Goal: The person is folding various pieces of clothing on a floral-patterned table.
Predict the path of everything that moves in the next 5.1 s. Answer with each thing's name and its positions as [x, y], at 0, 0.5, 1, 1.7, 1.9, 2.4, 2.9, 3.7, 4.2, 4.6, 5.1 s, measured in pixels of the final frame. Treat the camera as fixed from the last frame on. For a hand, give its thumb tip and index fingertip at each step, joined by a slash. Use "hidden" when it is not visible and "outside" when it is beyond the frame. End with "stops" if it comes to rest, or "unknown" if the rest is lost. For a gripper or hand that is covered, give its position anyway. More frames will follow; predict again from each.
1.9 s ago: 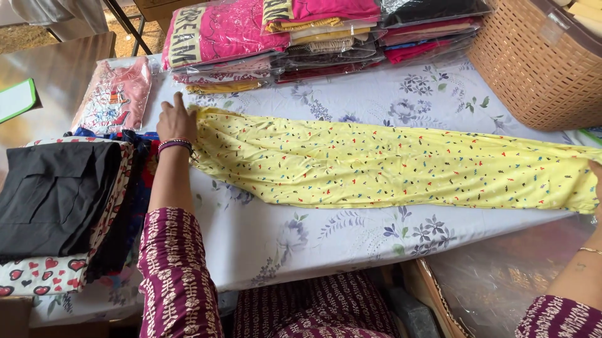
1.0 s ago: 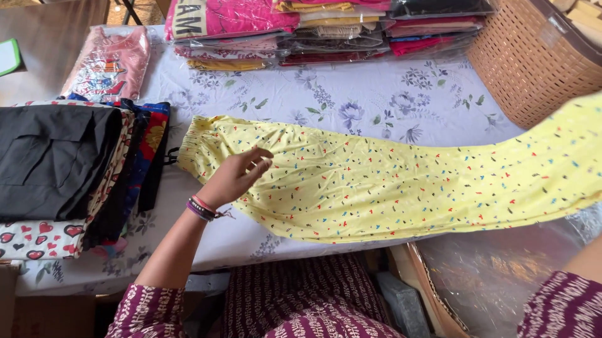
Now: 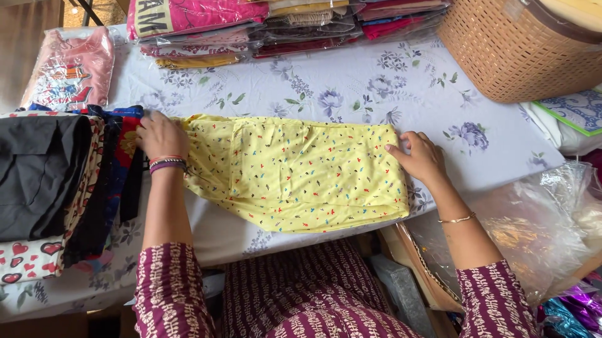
yellow speckled drawstring pants: [296, 173] [291, 179] [297, 150] [290, 140] [289, 139] [292, 137] [296, 139] [284, 137] [248, 131] [253, 134] [247, 143]
left hand: [183, 124]/[162, 119] [191, 133]/[184, 119] [166, 111]/[161, 100] [252, 116]/[240, 119] [264, 114]/[255, 113] [259, 115]/[262, 103] [306, 132]/[274, 99] [299, 132]/[291, 112] [296, 141]/[294, 122] [305, 158]/[307, 143] [291, 184]/[295, 174]
right hand: [387, 149]/[404, 140] [374, 153]/[374, 130] [405, 99]/[402, 69] [376, 119]/[388, 90] [371, 127]/[372, 98] [357, 121]/[362, 90] [365, 105]/[379, 86] [314, 57]/[308, 19] [283, 166]/[283, 129] [302, 176]/[300, 177] [265, 161]/[261, 141]

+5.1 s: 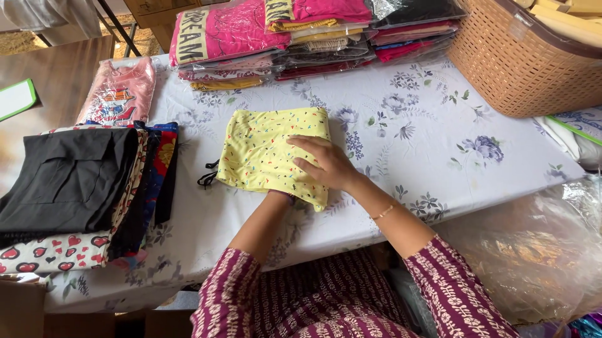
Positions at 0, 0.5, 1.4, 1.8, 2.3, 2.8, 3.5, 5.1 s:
yellow speckled drawstring pants: [275, 153] [282, 154] [279, 157] [277, 161] [278, 165] [281, 156] [64, 163] [58, 199]
left hand: [314, 193]/[318, 184] [240, 151]/[227, 140] [273, 134]/[253, 117] [250, 137]/[245, 118] [259, 140]/[246, 125] [242, 138]/[225, 130] [44, 229]/outside unknown
right hand: [293, 169]/[288, 150] [282, 207]/[272, 163] [292, 131]/[311, 105] [279, 148]/[285, 116] [275, 230]/[262, 195] [318, 164]/[323, 137] [122, 92]/[86, 78] [297, 137]/[301, 140]

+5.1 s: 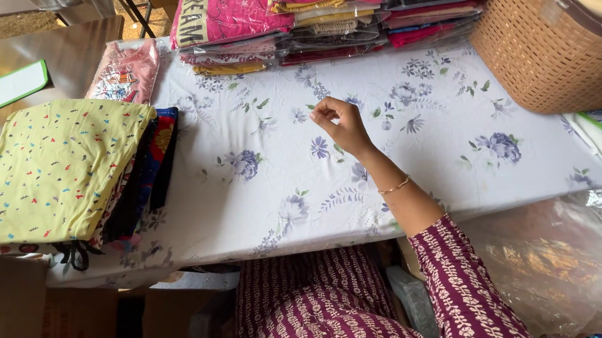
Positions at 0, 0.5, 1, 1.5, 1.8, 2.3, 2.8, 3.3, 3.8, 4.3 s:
black and white striped shirt: hidden hidden hidden [351, 79] [345, 126] [344, 135] [313, 124] [354, 162] [402, 109] [300, 157]
right hand: [311, 119]/[316, 122] [320, 133]/[322, 127] [319, 134]/[319, 126] [353, 103]/[338, 102] [403, 73]/[379, 73] [382, 107]/[371, 88] [361, 114]/[359, 100] [456, 128]/[446, 105] [427, 162]/[428, 153] [318, 118]/[315, 108]

